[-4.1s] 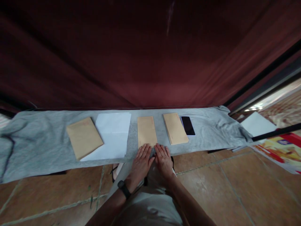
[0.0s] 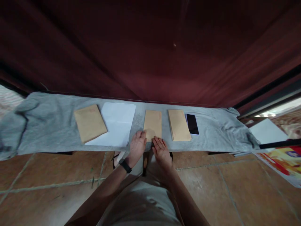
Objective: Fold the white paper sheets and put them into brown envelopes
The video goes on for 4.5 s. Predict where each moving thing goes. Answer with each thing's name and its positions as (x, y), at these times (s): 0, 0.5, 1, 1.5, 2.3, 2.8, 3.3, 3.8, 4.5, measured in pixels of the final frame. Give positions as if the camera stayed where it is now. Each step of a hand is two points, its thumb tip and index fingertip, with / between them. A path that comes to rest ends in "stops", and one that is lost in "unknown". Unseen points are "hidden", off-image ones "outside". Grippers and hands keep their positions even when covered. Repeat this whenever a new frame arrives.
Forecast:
left hand: (146, 139)/(147, 134) (155, 155)/(156, 144) (155, 153)/(157, 142) (154, 152)/(157, 142) (155, 153)/(155, 143) (150, 146)/(154, 139) (151, 140)/(154, 132) (149, 135)/(146, 134) (148, 146)/(150, 144)
right hand: (154, 147)/(152, 139) (151, 139)/(148, 134) (150, 127)/(148, 121) (150, 122)/(149, 117) (154, 139)/(152, 133) (161, 139)/(162, 134) (159, 136)/(158, 132) (156, 139)/(152, 134) (152, 146)/(150, 138)

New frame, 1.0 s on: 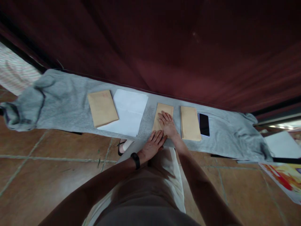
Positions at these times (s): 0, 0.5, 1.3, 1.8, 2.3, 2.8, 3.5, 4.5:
left hand: (162, 147)/(167, 137) (162, 146)/(166, 137) (163, 147)/(164, 138) (159, 139)/(164, 133) (161, 134)/(165, 127) (161, 129)/(158, 127) (158, 139)/(160, 138) (164, 144)/(163, 132)
right hand: (160, 120)/(159, 114) (161, 116)/(161, 110) (164, 134)/(163, 127) (171, 134)/(172, 130) (171, 132)/(170, 127) (167, 134)/(164, 128) (162, 140)/(160, 132) (161, 144)/(160, 135)

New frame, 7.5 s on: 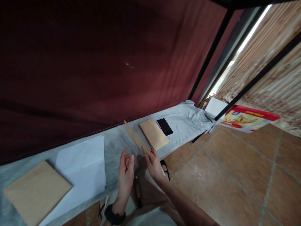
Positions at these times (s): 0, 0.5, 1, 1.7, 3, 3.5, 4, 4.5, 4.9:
brown envelope: (135, 137) (149, 135) (153, 132) (153, 133) (153, 134) stops
left hand: (133, 156)/(127, 150) (153, 149)/(150, 146) (157, 141)/(153, 141) (155, 143)/(151, 138) (155, 130)/(151, 124) (155, 130)/(151, 124) (158, 145)/(156, 136) (149, 158)/(145, 146) (107, 182)/(95, 180)
right hand: (146, 156)/(142, 152) (158, 148)/(157, 149) (167, 142)/(168, 138) (166, 143)/(164, 138) (166, 141)/(164, 138) (166, 140)/(165, 139) (166, 141)/(165, 139) (167, 144)/(168, 140) (153, 154)/(153, 147)

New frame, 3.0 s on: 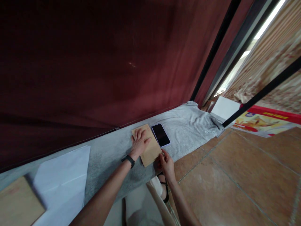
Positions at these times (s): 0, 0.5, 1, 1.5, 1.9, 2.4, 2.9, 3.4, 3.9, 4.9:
white paper sheet: (60, 188) (60, 188) (60, 188) (60, 188) (60, 188) (60, 199) (107, 182) (114, 169) (112, 168) (111, 167)
left hand: (149, 139)/(145, 131) (149, 140)/(145, 132) (151, 158)/(150, 147) (138, 176)/(133, 161) (86, 207)/(73, 203) (84, 209)/(93, 196) (130, 197)/(128, 187) (113, 202)/(109, 188) (110, 201)/(116, 187) (112, 197)/(115, 184)
right hand: (160, 154)/(159, 150) (160, 154)/(160, 150) (159, 155)/(160, 150) (160, 159)/(163, 151) (141, 175)/(144, 163) (124, 184)/(127, 175) (125, 176)/(128, 175) (132, 161)/(133, 154) (131, 161)/(131, 150) (125, 190)/(116, 185)

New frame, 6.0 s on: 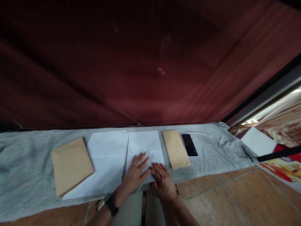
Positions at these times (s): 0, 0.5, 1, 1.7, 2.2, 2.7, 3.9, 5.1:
white paper sheet: (145, 155) (145, 155) (146, 155) (145, 157) (144, 155) (143, 162) (145, 159) (145, 148)
left hand: (148, 170)/(149, 158) (126, 181)/(139, 170) (127, 181)/(137, 171) (130, 177)/(130, 175) (126, 166)/(124, 168) (126, 179)/(135, 176) (130, 177)/(131, 177) (130, 148)/(128, 149)
right hand: (154, 182)/(149, 170) (154, 182)/(150, 168) (159, 179)/(152, 171) (163, 175)/(159, 174) (163, 156)/(165, 161) (162, 175)/(159, 176) (161, 173)/(157, 172) (160, 148)/(161, 146)

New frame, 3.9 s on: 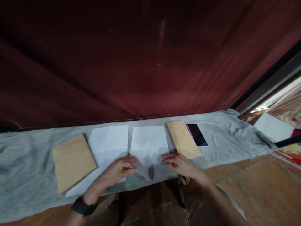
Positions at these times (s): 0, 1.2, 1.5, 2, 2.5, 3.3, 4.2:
white paper sheet: (150, 151) (149, 140) (149, 138) stops
left hand: (134, 170)/(135, 170) (133, 141)/(131, 143) (133, 138)/(131, 141) (133, 136)/(131, 138) (133, 134)/(132, 136) (136, 133)/(136, 131) (151, 143)/(150, 136)
right hand: (168, 164)/(163, 164) (165, 139)/(166, 137) (164, 136)/(165, 130) (154, 138)/(154, 131) (150, 141)/(150, 134) (150, 143)/(150, 135) (163, 138)/(164, 132)

